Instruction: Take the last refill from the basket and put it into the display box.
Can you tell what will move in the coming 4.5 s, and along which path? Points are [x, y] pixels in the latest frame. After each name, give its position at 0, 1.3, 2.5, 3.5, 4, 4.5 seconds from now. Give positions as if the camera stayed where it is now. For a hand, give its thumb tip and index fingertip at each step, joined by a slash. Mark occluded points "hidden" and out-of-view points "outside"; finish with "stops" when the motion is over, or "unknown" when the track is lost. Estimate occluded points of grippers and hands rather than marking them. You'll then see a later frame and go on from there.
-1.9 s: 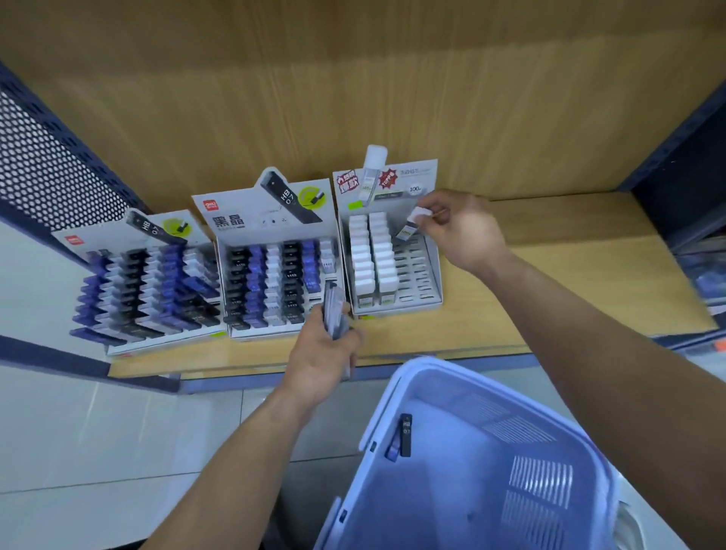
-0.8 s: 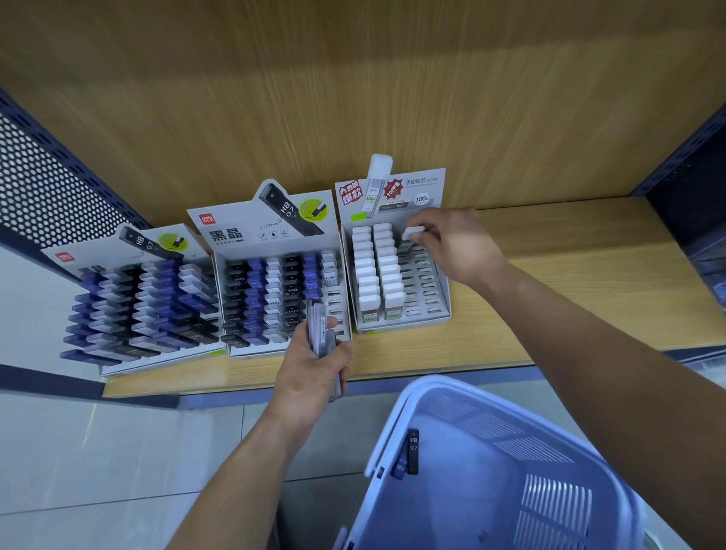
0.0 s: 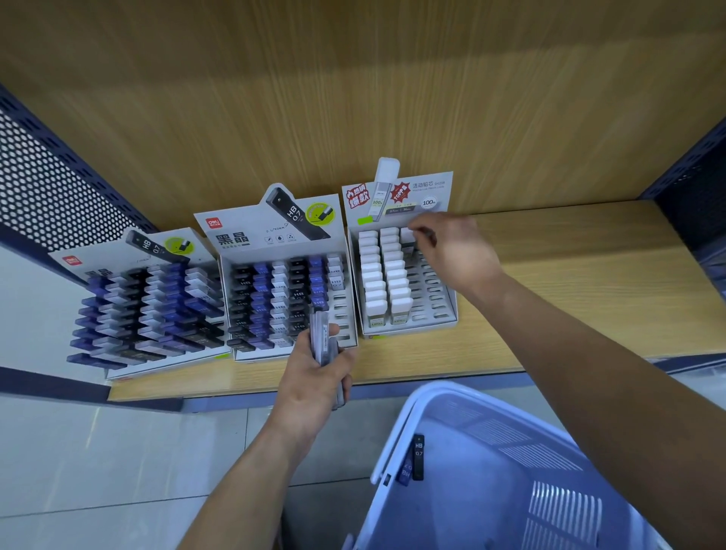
bunch of lead refill cases: [324, 345] [288, 489] [171, 441] [194, 402] [201, 403] [201, 402]
black lead refill case: hidden [355, 479] [342, 425] [333, 294] [327, 309] [321, 325]
left hand: [355, 348]/[340, 328] [341, 480]/[352, 436] [224, 434]/[213, 400] [223, 400]/[220, 382] [229, 408]/[226, 387] [232, 410]/[227, 384]
right hand: [420, 229]/[412, 225] [371, 502]/[390, 487] [320, 421]/[313, 430] [334, 286]/[330, 276] [323, 304]/[317, 298] [318, 314]/[313, 309]

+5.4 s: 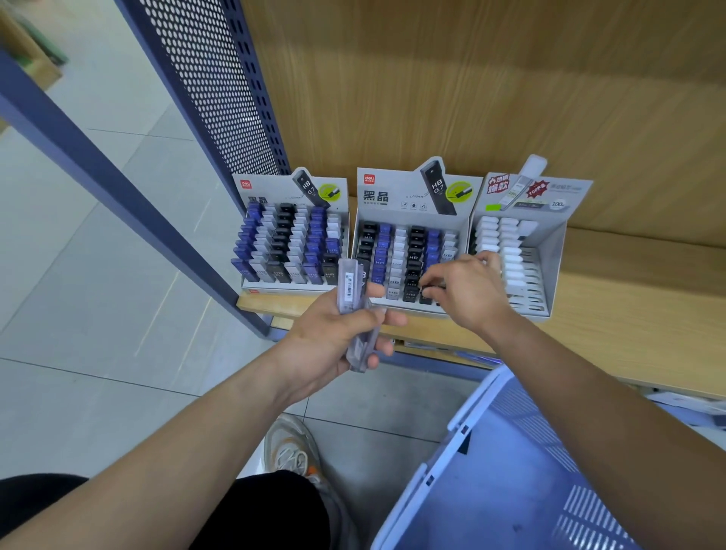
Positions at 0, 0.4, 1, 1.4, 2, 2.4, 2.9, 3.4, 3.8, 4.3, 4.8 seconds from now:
bunch of lead refill cases: [355, 311] [373, 306] [359, 301] [356, 307] [355, 305] [353, 303] [349, 299] [366, 300] [359, 290] [353, 288] [353, 298]
clear lead refill case: hidden [388, 328] [429, 315] [477, 268] [454, 260] [451, 262] [447, 261] hidden hidden hidden [448, 261]
clear lead refill case: hidden hidden hidden hidden hidden hidden hidden [376, 320] [409, 291] [416, 287] [465, 263]
black lead refill case: hidden hidden hidden hidden hidden hidden [360, 277] [380, 280] [371, 282] [364, 279] [365, 290]
left hand: [384, 311]/[383, 293] [405, 311]/[412, 293] [392, 312]/[393, 289] [387, 314]/[382, 297] [382, 305]/[382, 307] [380, 297]/[378, 301] [374, 291]/[376, 299] [391, 295]/[401, 302] [384, 299]/[387, 302] [379, 287]/[385, 295] [378, 301]/[374, 310]
right hand: [421, 283]/[420, 281] [403, 316]/[396, 304] [455, 313]/[448, 300] [486, 255]/[487, 248] [460, 253]/[456, 247] [461, 257]/[456, 251] [456, 254]/[452, 254] [387, 295]/[391, 289] [424, 287]/[425, 273] [421, 285]/[412, 290] [472, 248]/[472, 240]

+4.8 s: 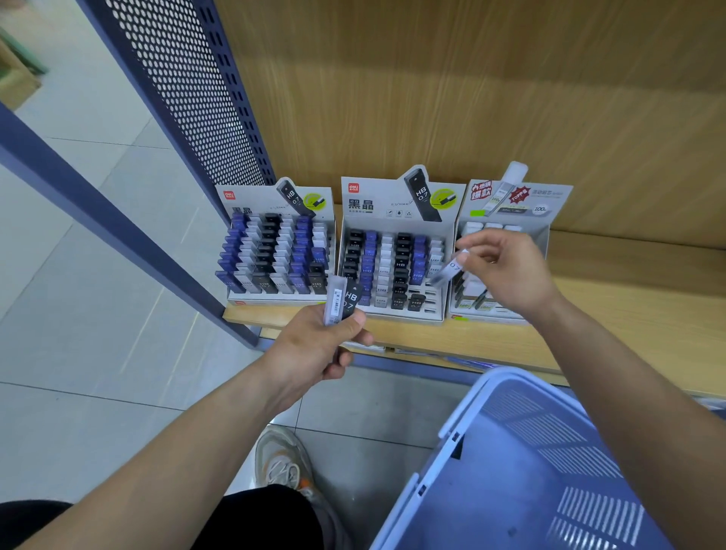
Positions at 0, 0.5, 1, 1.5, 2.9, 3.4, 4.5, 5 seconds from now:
bunch of lead refill cases: [339, 308] [339, 309] [342, 309] [343, 306] [328, 283] [277, 296] [265, 281] [261, 277]
clear lead refill case: [450, 270] [439, 274] [436, 275] [434, 276] hidden hidden hidden hidden
clear lead refill case: hidden hidden [352, 307] [358, 307] [376, 313] [371, 286] [324, 252] [319, 259]
black lead refill case: [351, 301] [355, 298] [352, 296] [350, 293] [341, 276] [285, 291] [273, 276] [269, 271]
left hand: [364, 311]/[361, 321] [361, 314]/[359, 324] [358, 312]/[362, 326] [359, 311]/[359, 323] [355, 287]/[349, 319] [287, 298]/[301, 311] [274, 284]/[286, 297] [271, 279]/[283, 291]
right hand: [457, 255]/[456, 248] [447, 265]/[440, 258] [445, 268]/[440, 263] [441, 269]/[436, 267] [386, 312]/[370, 294] [367, 260]/[364, 251] [325, 251]/[322, 252] [320, 254]/[317, 256]

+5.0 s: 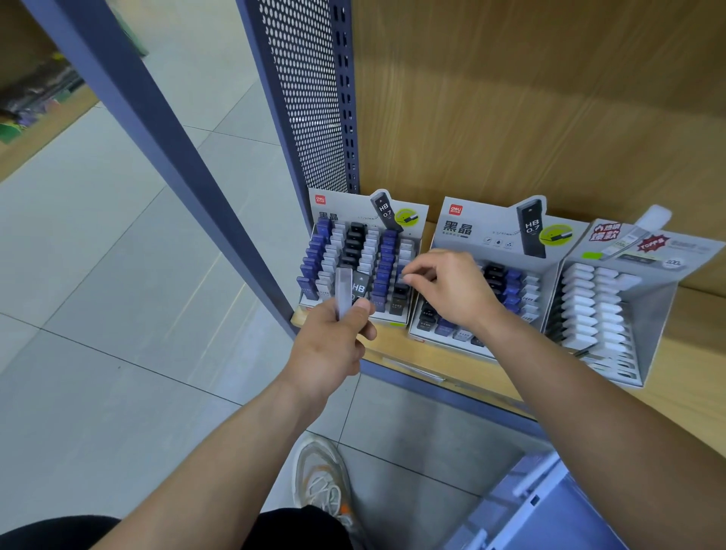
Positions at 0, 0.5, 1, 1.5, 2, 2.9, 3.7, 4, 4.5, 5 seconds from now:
bunch of lead refill cases: [351, 294] [349, 292] [350, 292] [414, 314] hidden hidden hidden hidden hidden hidden
black lead refill case: [360, 289] [358, 287] [359, 287] [436, 325] [583, 320] [515, 324] [510, 329] [508, 330] hidden hidden
clear lead refill case: hidden hidden hidden hidden [433, 341] [423, 336] [434, 334] [432, 347] [442, 370] [473, 374]
left hand: [362, 299]/[370, 312] [361, 298]/[369, 310] [362, 296]/[370, 310] [419, 306]/[438, 328] [441, 325]/[459, 352] [425, 342]/[436, 334] [415, 340]/[416, 339] [419, 343]/[413, 342] [450, 338]/[438, 362] [450, 350]/[461, 347]
right hand: [406, 275]/[402, 276] [403, 274]/[407, 268] [408, 268]/[407, 272] [450, 302]/[446, 301] [619, 315]/[619, 309] [526, 317]/[516, 309] [518, 320]/[509, 319] [517, 322]/[505, 321] [450, 378]/[447, 373] [473, 381]/[472, 322]

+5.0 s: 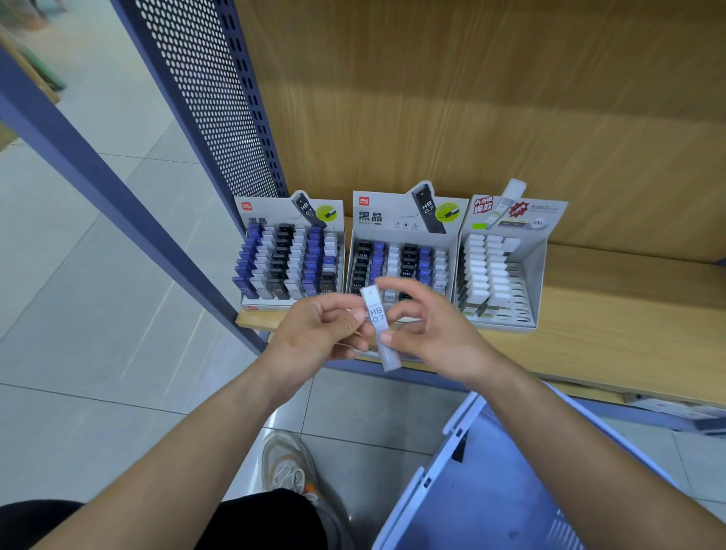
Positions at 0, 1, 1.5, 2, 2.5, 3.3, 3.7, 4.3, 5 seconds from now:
clear lead refill case: [380, 328] [371, 262] [393, 243] [356, 215] [342, 231] [333, 231] [326, 230] [327, 230] hidden
left hand: [360, 312]/[370, 309] [309, 316]/[312, 313] [312, 320]/[314, 312] [321, 245]/[322, 218] [318, 252]/[318, 232] [306, 251]/[304, 238] [298, 255]/[288, 232] [298, 256]/[282, 226] [418, 427]/[399, 363]
right hand: [381, 334]/[374, 285] [373, 238]/[370, 231] [400, 223]/[401, 215] [370, 204]/[365, 196] [346, 227]/[344, 223] [338, 222]/[332, 224] [334, 228]/[322, 219] [328, 243]/[328, 221] [550, 393]/[556, 346]

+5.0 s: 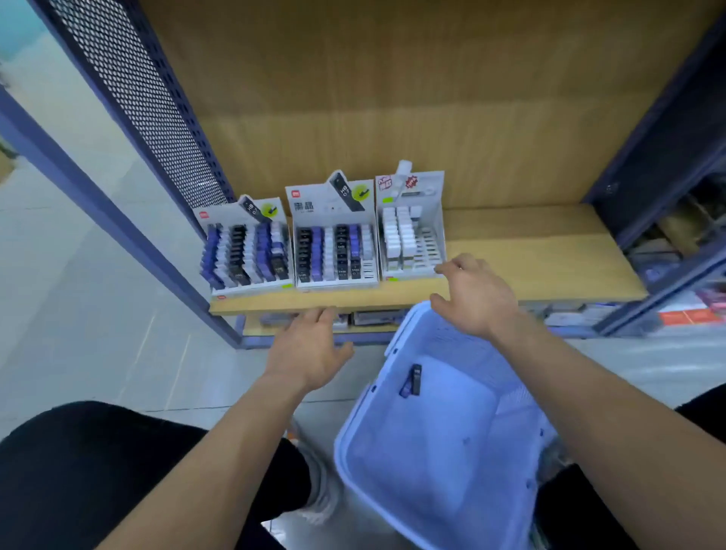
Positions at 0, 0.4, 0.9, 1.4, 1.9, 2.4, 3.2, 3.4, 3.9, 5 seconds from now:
black lead refill case: [415, 379] [415, 379] [415, 379] [413, 386] [432, 369] [445, 319] [388, 256] [372, 246] [352, 246] [366, 254]
blue lead refill case: [406, 386] [406, 386] [406, 386] [402, 401] [417, 381] [424, 335] [327, 290] [320, 283] [310, 280] [317, 274]
left hand: [350, 337]/[333, 300] [393, 398]/[395, 367] [397, 361]/[394, 351] [399, 361]/[395, 350] [401, 360]/[396, 350] [421, 345]/[418, 338] [329, 300]/[319, 294] [322, 293]/[313, 289] [312, 289]/[304, 285] [317, 283]/[311, 278]
right hand: [433, 293]/[438, 265] [476, 389]/[485, 360] [420, 387]/[435, 372] [404, 401]/[413, 394] [420, 384]/[422, 375] [428, 333]/[428, 321] [389, 254]/[386, 240] [376, 237]/[374, 232] [360, 243]/[355, 239] [371, 254]/[368, 249]

